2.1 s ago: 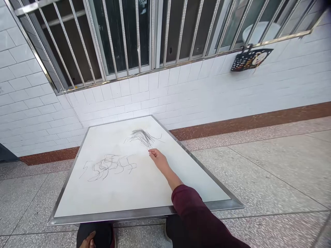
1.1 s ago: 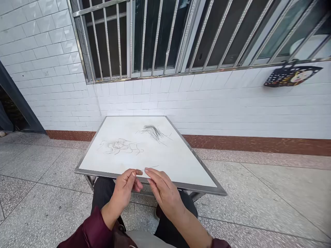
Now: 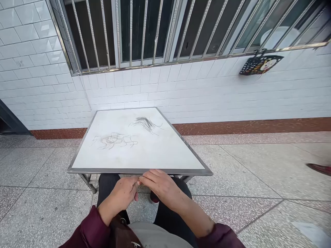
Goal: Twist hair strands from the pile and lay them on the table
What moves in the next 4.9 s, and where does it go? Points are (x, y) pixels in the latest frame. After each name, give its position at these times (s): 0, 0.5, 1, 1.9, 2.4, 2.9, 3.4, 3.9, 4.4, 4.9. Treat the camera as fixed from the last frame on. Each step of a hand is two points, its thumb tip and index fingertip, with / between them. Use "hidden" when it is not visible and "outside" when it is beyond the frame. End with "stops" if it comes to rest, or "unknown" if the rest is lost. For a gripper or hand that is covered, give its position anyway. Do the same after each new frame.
thin dark hair strand: (139, 180) (137, 184) (138, 186) (145, 176) (135, 185) (134, 184) (135, 182) (139, 182) (144, 179) (156, 167)
left hand: (140, 181)/(142, 192) (133, 186)/(136, 192) (132, 189)/(137, 194) (128, 184)/(133, 191) (129, 189)/(134, 191) (130, 188)/(134, 191) (133, 188)/(138, 189) (134, 189)/(140, 191) (133, 198)/(139, 202) (113, 191)/(116, 191)
right hand: (144, 181)/(140, 182) (143, 185)/(141, 189) (142, 187)/(143, 194) (160, 170)/(154, 170) (138, 185)/(135, 185) (138, 184)/(137, 187) (139, 181)/(137, 184) (144, 178)/(141, 180) (152, 170)/(149, 172) (162, 164)/(159, 166)

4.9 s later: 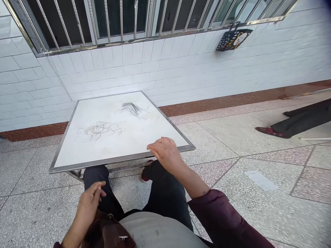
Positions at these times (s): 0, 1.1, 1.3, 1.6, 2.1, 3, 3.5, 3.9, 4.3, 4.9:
thin dark hair strand: (145, 152) (124, 157) (124, 157) (125, 158) (120, 162) (109, 155) (113, 154) (110, 153) (113, 152) (115, 157)
left hand: (102, 184)/(107, 183) (125, 158)/(120, 147) (124, 158)/(119, 146) (125, 159)/(118, 147) (117, 159)/(111, 148) (108, 159)/(106, 153) (114, 161)/(113, 151) (115, 161)/(108, 148) (117, 161)/(108, 148) (116, 166)/(113, 151)
right hand: (151, 148)/(148, 150) (129, 157)/(125, 157) (128, 157)/(125, 156) (128, 157)/(124, 159) (124, 169)/(125, 164) (117, 178)/(117, 181) (120, 174)/(118, 177) (124, 170)/(122, 171) (124, 171)/(121, 171) (123, 174)/(120, 177)

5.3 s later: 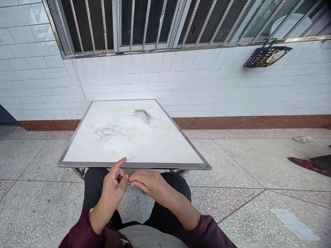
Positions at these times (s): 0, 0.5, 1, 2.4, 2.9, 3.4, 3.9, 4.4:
thin dark hair strand: (127, 163) (129, 164) (127, 159) (127, 159) (128, 159) (125, 156) (127, 157) (134, 167)
left hand: (128, 174)/(126, 159) (129, 175)/(128, 159) (130, 170)/(125, 158) (131, 166)/(126, 157) (132, 166)/(127, 157) (130, 165)/(125, 154) (130, 169)/(127, 155) (136, 176)/(137, 167)
right hand: (132, 182)/(130, 183) (135, 179)/(133, 182) (138, 174)/(135, 177) (139, 164)/(140, 163) (139, 163)/(143, 163) (141, 164)/(139, 166) (144, 164)/(139, 162) (143, 166)/(139, 167)

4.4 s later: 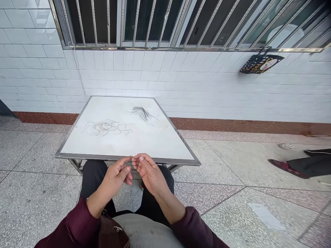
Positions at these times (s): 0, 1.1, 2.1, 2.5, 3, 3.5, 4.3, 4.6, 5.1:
thin dark hair strand: (131, 158) (127, 156) (124, 157) (122, 157) (122, 159) (124, 162) (130, 159) (131, 157) (129, 151)
left hand: (133, 166)/(134, 159) (121, 159)/(125, 151) (120, 161)/(126, 151) (119, 161)/(125, 152) (120, 164)/(120, 152) (121, 168)/(123, 156) (123, 169)/(126, 162) (128, 174)/(128, 164) (122, 167)/(119, 157)
right hand: (140, 157)/(136, 158) (138, 163)/(135, 155) (119, 185)/(124, 156) (122, 182)/(122, 157) (128, 173)/(126, 157) (128, 166)/(125, 163) (133, 156)/(134, 158) (135, 151)/(134, 151) (130, 160)/(133, 144)

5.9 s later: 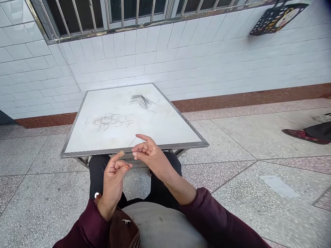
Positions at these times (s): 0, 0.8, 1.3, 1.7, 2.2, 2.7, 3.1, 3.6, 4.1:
thin dark hair strand: (131, 143) (133, 141) (127, 136) (133, 130) (140, 118) (134, 116) (135, 119) stops
left hand: (127, 165)/(122, 153) (126, 167)/(121, 155) (130, 167)/(125, 153) (124, 164)/(125, 154) (120, 161)/(123, 160) (123, 160)/(126, 160) (123, 161)/(126, 161) (125, 161)/(125, 162) (126, 163)/(128, 164)
right hand: (134, 153)/(136, 136) (135, 154)/(135, 136) (134, 149)/(137, 138) (138, 140)/(143, 131) (143, 123)/(146, 117) (138, 118)/(138, 114) (150, 110)/(147, 110) stops

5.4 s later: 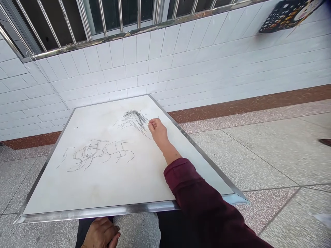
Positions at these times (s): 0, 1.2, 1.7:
thin dark hair strand: (146, 125) (125, 216) (97, 234)
left hand: (117, 233)/(121, 233) (125, 225)/(129, 211) (93, 247)/(104, 228)

